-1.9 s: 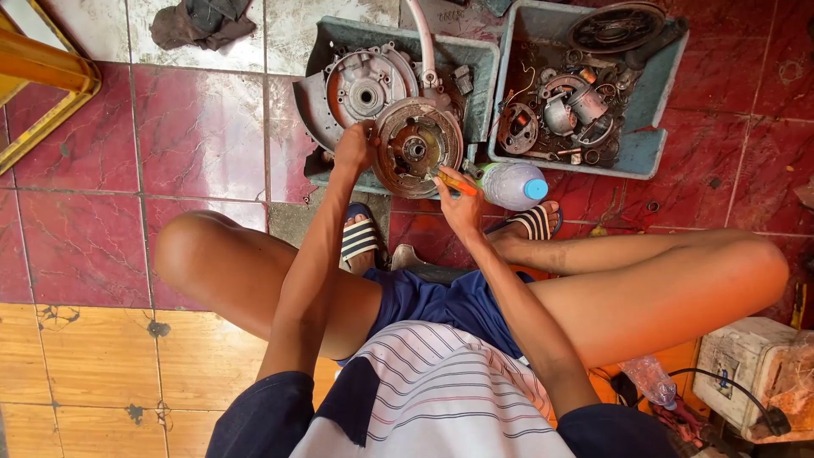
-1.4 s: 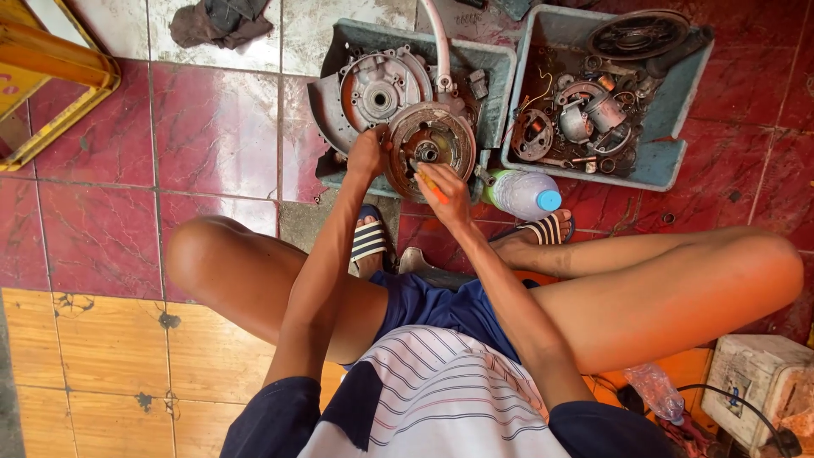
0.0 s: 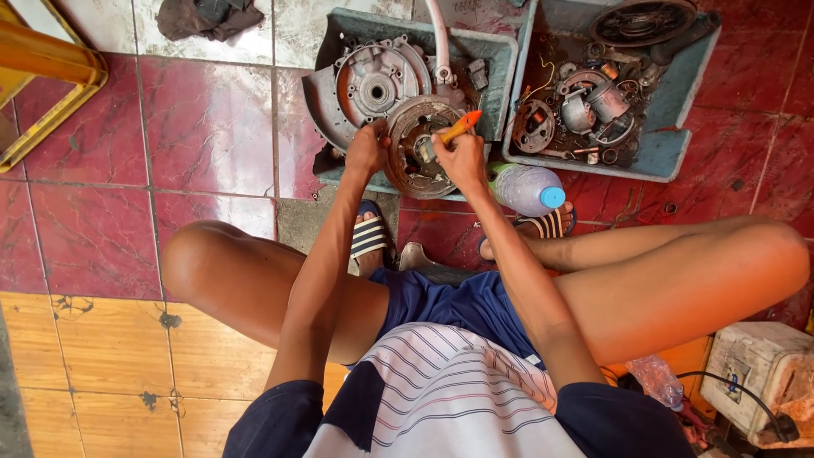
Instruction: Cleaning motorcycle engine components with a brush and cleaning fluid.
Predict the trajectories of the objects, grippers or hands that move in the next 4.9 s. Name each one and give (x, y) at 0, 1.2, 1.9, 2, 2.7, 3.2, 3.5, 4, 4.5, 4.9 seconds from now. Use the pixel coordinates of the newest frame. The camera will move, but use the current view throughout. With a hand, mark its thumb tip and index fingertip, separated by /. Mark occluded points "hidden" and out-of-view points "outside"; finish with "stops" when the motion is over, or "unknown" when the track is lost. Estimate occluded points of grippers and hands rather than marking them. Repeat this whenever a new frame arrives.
orange-handled paintbrush: (454, 131) (454, 182) (416, 204) (417, 202) (418, 199) (422, 198) (420, 194) (421, 191) (421, 179) (454, 125)
right hand: (435, 136)/(438, 132) (435, 172)/(437, 162) (417, 189)/(406, 176) (421, 190)/(407, 175) (412, 187)/(406, 173) (422, 187)/(409, 173) (419, 187)/(410, 177) (419, 185)/(412, 175) (413, 170)/(410, 165) (438, 129)/(436, 126)

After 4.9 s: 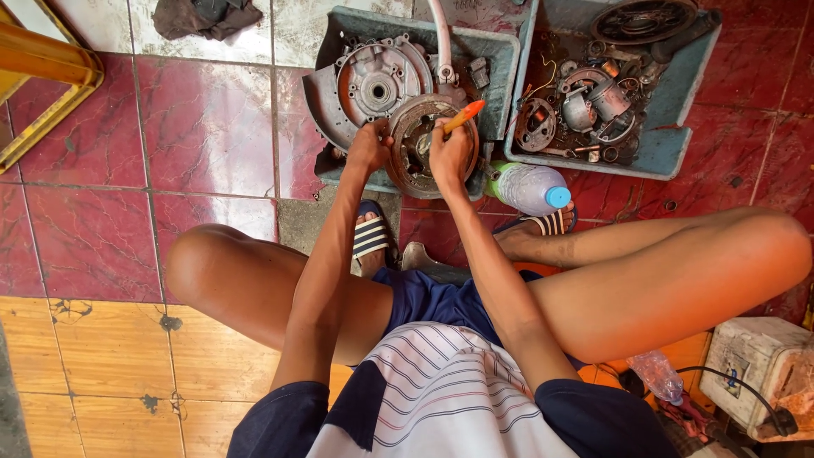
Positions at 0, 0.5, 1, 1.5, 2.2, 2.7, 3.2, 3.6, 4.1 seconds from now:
orange-handled paintbrush: (454, 122) (471, 147) (475, 147) (473, 140) (472, 161) (472, 160) (468, 162) (468, 169) (473, 164)
right hand: (438, 126)/(436, 123) (455, 147)/(451, 142) (458, 142)/(454, 136) (456, 136)/(451, 131) (461, 152)/(458, 146) (459, 148)/(458, 142) (458, 153)/(456, 146) (456, 158)/(455, 153) (463, 155)/(461, 147)

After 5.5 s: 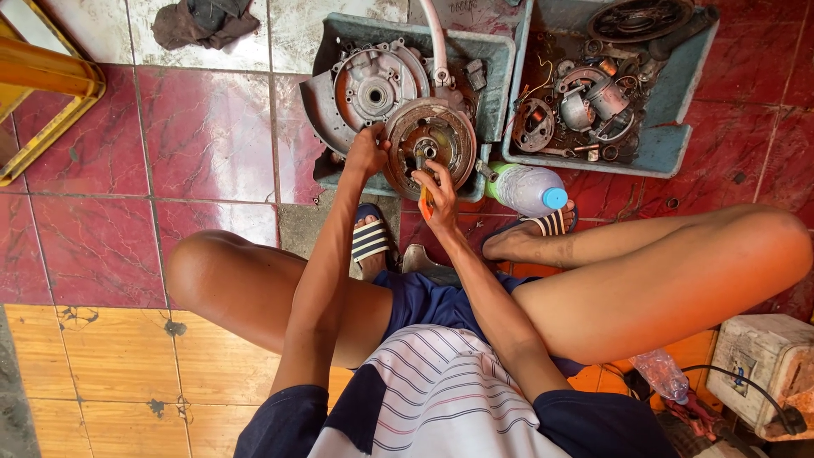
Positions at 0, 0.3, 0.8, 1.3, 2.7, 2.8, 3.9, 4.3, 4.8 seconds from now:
orange-handled paintbrush: (424, 192) (424, 190) (441, 158) (446, 125) (416, 142) (417, 138) (449, 116) (458, 135) (458, 143)
right hand: (423, 182)/(412, 174) (421, 181)/(412, 173) (428, 151)/(426, 146) (433, 133)/(429, 127) (413, 139)/(417, 144) (415, 134)/(417, 137) (438, 124)/(440, 118) (440, 137)/(442, 132) (443, 136)/(442, 132)

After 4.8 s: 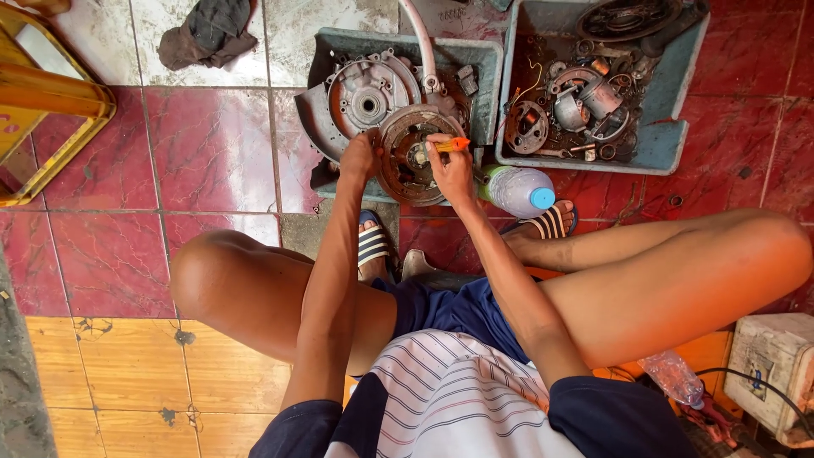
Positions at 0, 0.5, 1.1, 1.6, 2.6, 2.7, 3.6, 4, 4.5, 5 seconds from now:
orange-handled paintbrush: (445, 146) (444, 152) (452, 160) (441, 172) (420, 200) (419, 199) (422, 189) (426, 167) (409, 149) (411, 129)
right hand: (430, 140)/(429, 136) (426, 145)/(423, 140) (434, 152)/(435, 143) (423, 168)/(429, 151) (409, 186)/(406, 173) (407, 186)/(405, 173) (410, 176)/(408, 165) (410, 164)/(409, 157) (398, 153)/(410, 155) (402, 137)/(416, 146)

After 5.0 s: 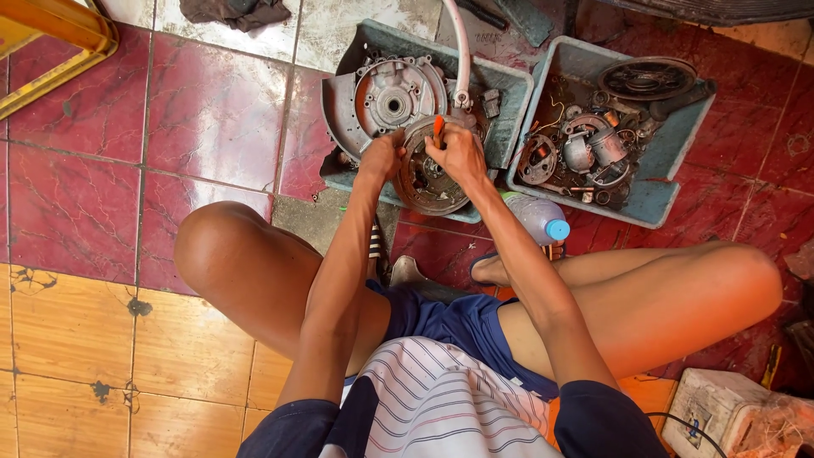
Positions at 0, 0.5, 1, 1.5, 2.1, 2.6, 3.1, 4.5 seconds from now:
orange-handled paintbrush: (438, 135) (473, 143) (476, 191) (456, 192) (452, 148) (442, 178) (470, 202) (457, 200)
left hand: (402, 150)/(405, 145) (401, 151)/(405, 146) (398, 151)/(401, 148) (401, 145)/(399, 140) (397, 143)/(396, 136) (399, 141)/(390, 141) (403, 160)/(398, 132) (406, 166)/(388, 139)
right hand: (427, 141)/(439, 152) (445, 142)/(460, 158) (464, 168)/(465, 186) (439, 177)/(443, 171) (440, 145)/(439, 137) (431, 171)/(429, 165) (465, 185)/(464, 176) (434, 193)/(450, 204)

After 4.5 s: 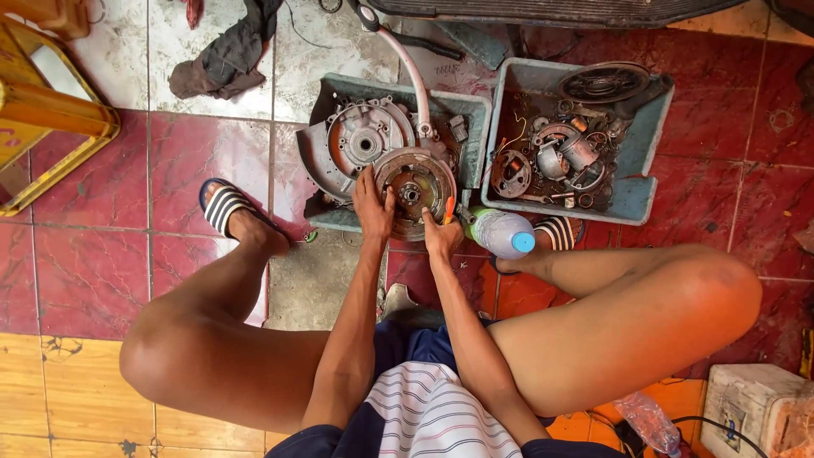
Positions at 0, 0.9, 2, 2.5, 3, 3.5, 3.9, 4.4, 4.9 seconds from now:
orange-handled paintbrush: (448, 214) (435, 214) (434, 224) (428, 222) (420, 211) (430, 200) (421, 199) (432, 201) (424, 172)
round finned metal flywheel: (412, 193) (410, 179) (407, 182) (407, 182) (400, 173) (399, 163) (399, 165) (411, 174) (387, 156)
left hand: (392, 188)/(371, 165) (420, 208)/(414, 191) (423, 227)/(411, 201) (429, 223)/(410, 201) (415, 205)/(396, 184) (398, 187)/(382, 168) (400, 185)/(383, 167) (425, 193)/(404, 180) (351, 156)/(365, 181)
right hand: (424, 210)/(442, 219) (420, 202)/(433, 216) (456, 185)/(445, 181) (454, 181)/(452, 178) (452, 176)/(420, 188) (414, 188)/(409, 188) (401, 200)/(398, 196) (407, 195)/(410, 205) (398, 178)/(413, 197)

